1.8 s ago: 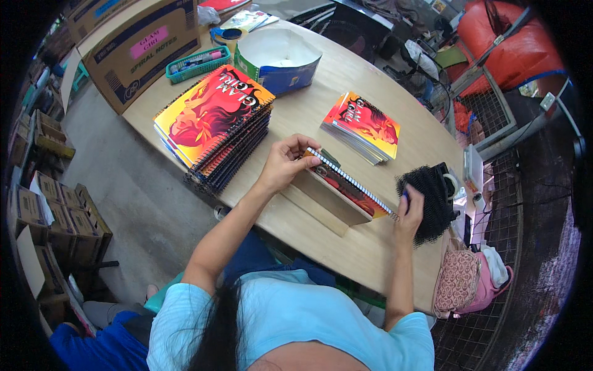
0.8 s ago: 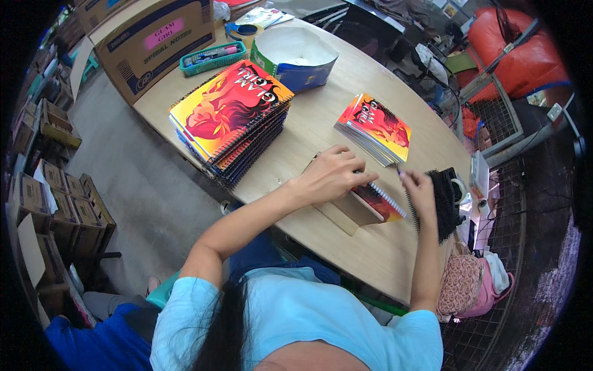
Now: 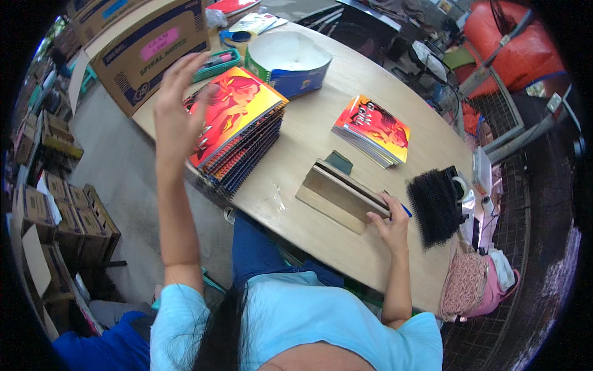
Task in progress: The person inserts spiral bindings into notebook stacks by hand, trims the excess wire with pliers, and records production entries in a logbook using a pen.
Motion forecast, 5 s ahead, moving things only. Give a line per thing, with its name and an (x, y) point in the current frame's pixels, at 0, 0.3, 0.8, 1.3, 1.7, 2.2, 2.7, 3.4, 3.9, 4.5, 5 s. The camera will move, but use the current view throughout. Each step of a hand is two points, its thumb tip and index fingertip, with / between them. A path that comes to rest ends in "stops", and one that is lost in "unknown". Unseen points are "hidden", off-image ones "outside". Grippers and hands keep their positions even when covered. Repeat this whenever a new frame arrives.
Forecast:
Glam Girl notebook: (375, 126) (380, 127) (400, 106) (325, 148) (364, 190) (341, 243) (341, 243) (407, 195) (405, 200) (396, 198) (386, 191)
black spiral coil: hidden hidden hidden hidden hidden hidden hidden (408, 223) (403, 227) (410, 237) (411, 246)
left hand: (214, 85)/(210, 55) (360, 114)/(345, 104) (356, 100)/(352, 88) (287, 148)/(284, 127) (342, 183)/(331, 152) (375, 218)/(364, 178) (408, 227)/(413, 211) (394, 220)/(403, 209) (393, 219)/(395, 214) (393, 234)/(395, 228) (393, 239)/(402, 224)
right hand: (369, 215)/(380, 196) (372, 217)/(384, 196) (412, 168)/(435, 159) (360, 173)/(363, 162) (396, 206)/(406, 198) (413, 201)/(419, 201) (432, 199)/(437, 181) (410, 225)/(409, 215) (400, 231)/(400, 223) (411, 218)/(422, 192) (346, 185)/(335, 163)

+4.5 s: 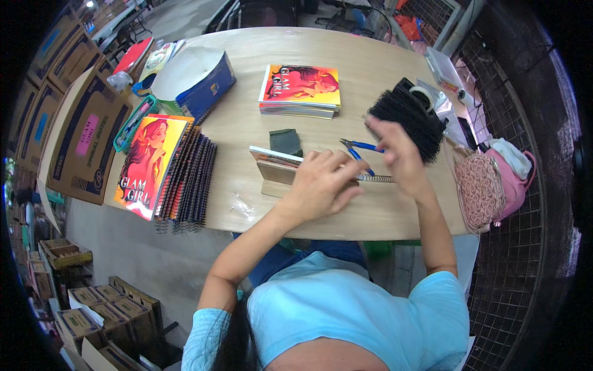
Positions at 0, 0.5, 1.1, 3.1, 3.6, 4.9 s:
Glam Girl notebook: (285, 161) (281, 159) (276, 160) (294, 166) (302, 163) (305, 160)
blue-handled pliers: (358, 151) (358, 151) (358, 151) (358, 151) (347, 147) (288, 132)
dark green rubber pad: (285, 142) (293, 137) (362, 150) (316, 123) (289, 135) (289, 135)
black spiral coil: (378, 178) (387, 186) (390, 184) (321, 159) (320, 155) (315, 150)
left hand: (359, 183)/(357, 176) (364, 187)/(364, 168) (341, 172)/(338, 157) (272, 151)/(252, 124) (275, 148)/(266, 138) (276, 143)/(259, 120)
right hand: (369, 158)/(369, 124) (300, 155)/(279, 141) (366, 156)/(355, 146) (297, 133)/(293, 129) (341, 150)/(346, 129) (299, 133)/(297, 122)

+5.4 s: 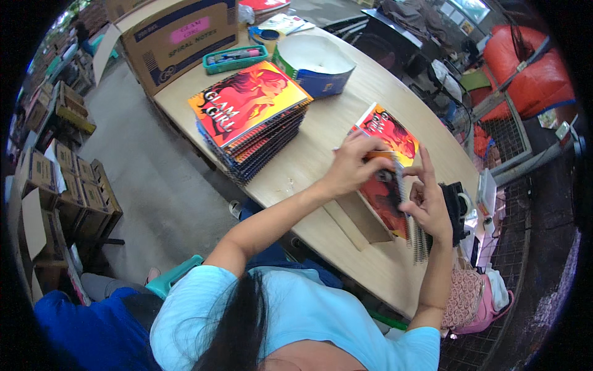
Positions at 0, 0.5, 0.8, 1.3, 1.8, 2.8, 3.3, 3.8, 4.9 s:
Glam Girl notebook: (385, 193) (274, 73) (255, 97) (255, 104) (282, 97) stops
blue-handled pliers: (388, 192) (394, 209) stops
black spiral coil: (402, 190) (286, 109) (267, 124) (273, 134) hidden hidden hidden hidden hidden
stack of spiral-bound notebooks: (255, 125) (255, 125) (251, 129) (248, 117) (175, 25) stops
red math logbook: (266, 6) (266, 6) (266, 6) (266, 6) (266, 6) (266, 6) (267, 7) (263, 12) outside
cardboard box with pink Glam Girl label: (181, 39) (181, 39) (181, 39) (181, 39) (181, 39) (170, 19) (179, 22) (172, 14) outside
left hand: (385, 163)/(381, 152) (247, 52)/(247, 38) (231, 84)/(234, 70) (206, 70)/(234, 72) (111, 55)/(140, 48) outside outside/(239, 3) outside/(241, 2) (151, 7)/outside
right hand: (405, 191)/(412, 161) (327, 70)/(344, 64) (301, 95)/(327, 96) (311, 99)/(332, 101) (325, 24)/(342, 14) (268, 21)/(273, 22) (267, 15)/(276, 30) (274, 20)/(286, 23) outside

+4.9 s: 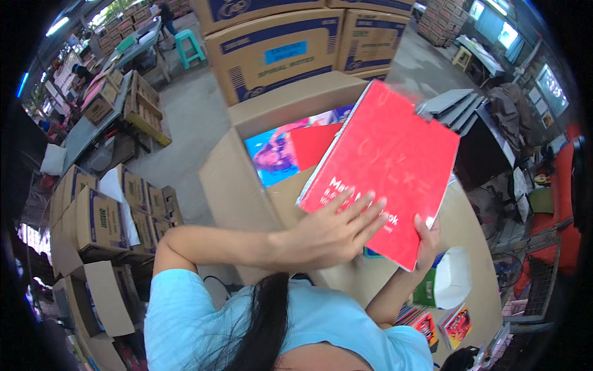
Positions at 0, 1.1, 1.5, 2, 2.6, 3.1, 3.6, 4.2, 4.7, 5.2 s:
red math logbook: (382, 172) (283, 216) (287, 205) (280, 211) (292, 211) (263, 215) (268, 207) (268, 230) (262, 238) (280, 219)
black and gold pen: hidden hidden hidden hidden hidden (327, 204) (313, 189) (463, 197) (378, 208) (382, 203)
left hand: (360, 243)/(384, 212) (218, 206)/(243, 189) (211, 209)/(232, 198) (215, 216)/(235, 206) (225, 209)/(246, 205) (181, 225)/(192, 213) (257, 243)/(264, 224) (281, 271)/(294, 262) (272, 325)/(287, 312) (339, 156)/(318, 147)
right hand: (418, 216)/(422, 194) (367, 217)/(381, 191) (423, 220)/(422, 219) (396, 230)/(398, 224) (412, 219)/(415, 212) (374, 223)/(370, 205) (326, 197)/(313, 188) (447, 168)/(442, 153) (366, 177)/(347, 183) (355, 176)/(352, 184)

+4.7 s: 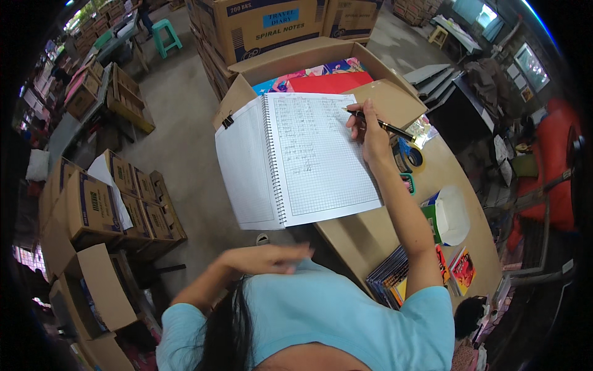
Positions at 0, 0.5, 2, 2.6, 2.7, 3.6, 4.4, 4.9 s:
red math logbook: (278, 162) (284, 164) (303, 164) (286, 165) (285, 166) (287, 167) (296, 167) (297, 167)
black and gold pen: (382, 124) (384, 121) (384, 107) (376, 106) (379, 102) (371, 101) (376, 102) (378, 103)
left hand: (295, 254)/(307, 244) (338, 95)/(318, 92) (338, 127)/(332, 102) (328, 122)/(324, 100) (328, 121)/(326, 100) (327, 125)/(326, 100) (331, 128)/(328, 101) (332, 128)/(328, 100)
right hand: (368, 100)/(351, 110) (357, 101)/(355, 110) (351, 100)/(359, 109) (339, 107)/(352, 109) (342, 110)/(355, 111) (342, 112)/(355, 115) (344, 99)/(356, 111) (344, 101)/(356, 110)

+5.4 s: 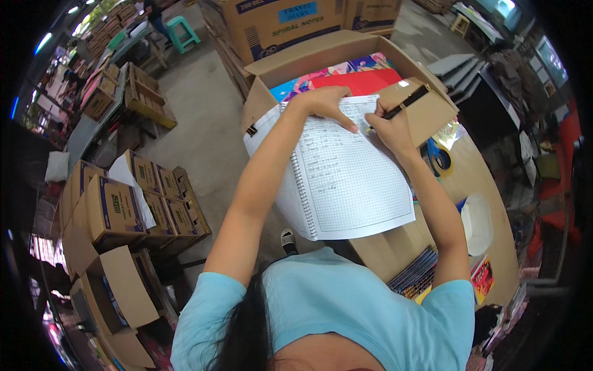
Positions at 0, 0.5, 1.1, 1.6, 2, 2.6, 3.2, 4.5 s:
red math logbook: (308, 173) (308, 172) (308, 171) (309, 171) (309, 172) (309, 172) (309, 172) (324, 168)
right hand: (369, 118)/(383, 122) (369, 112)/(383, 120) (370, 118)/(384, 124) (371, 124)/(385, 129) (370, 125)/(385, 130) (371, 123)/(386, 128) (372, 124)/(387, 128) (374, 107)/(389, 119)

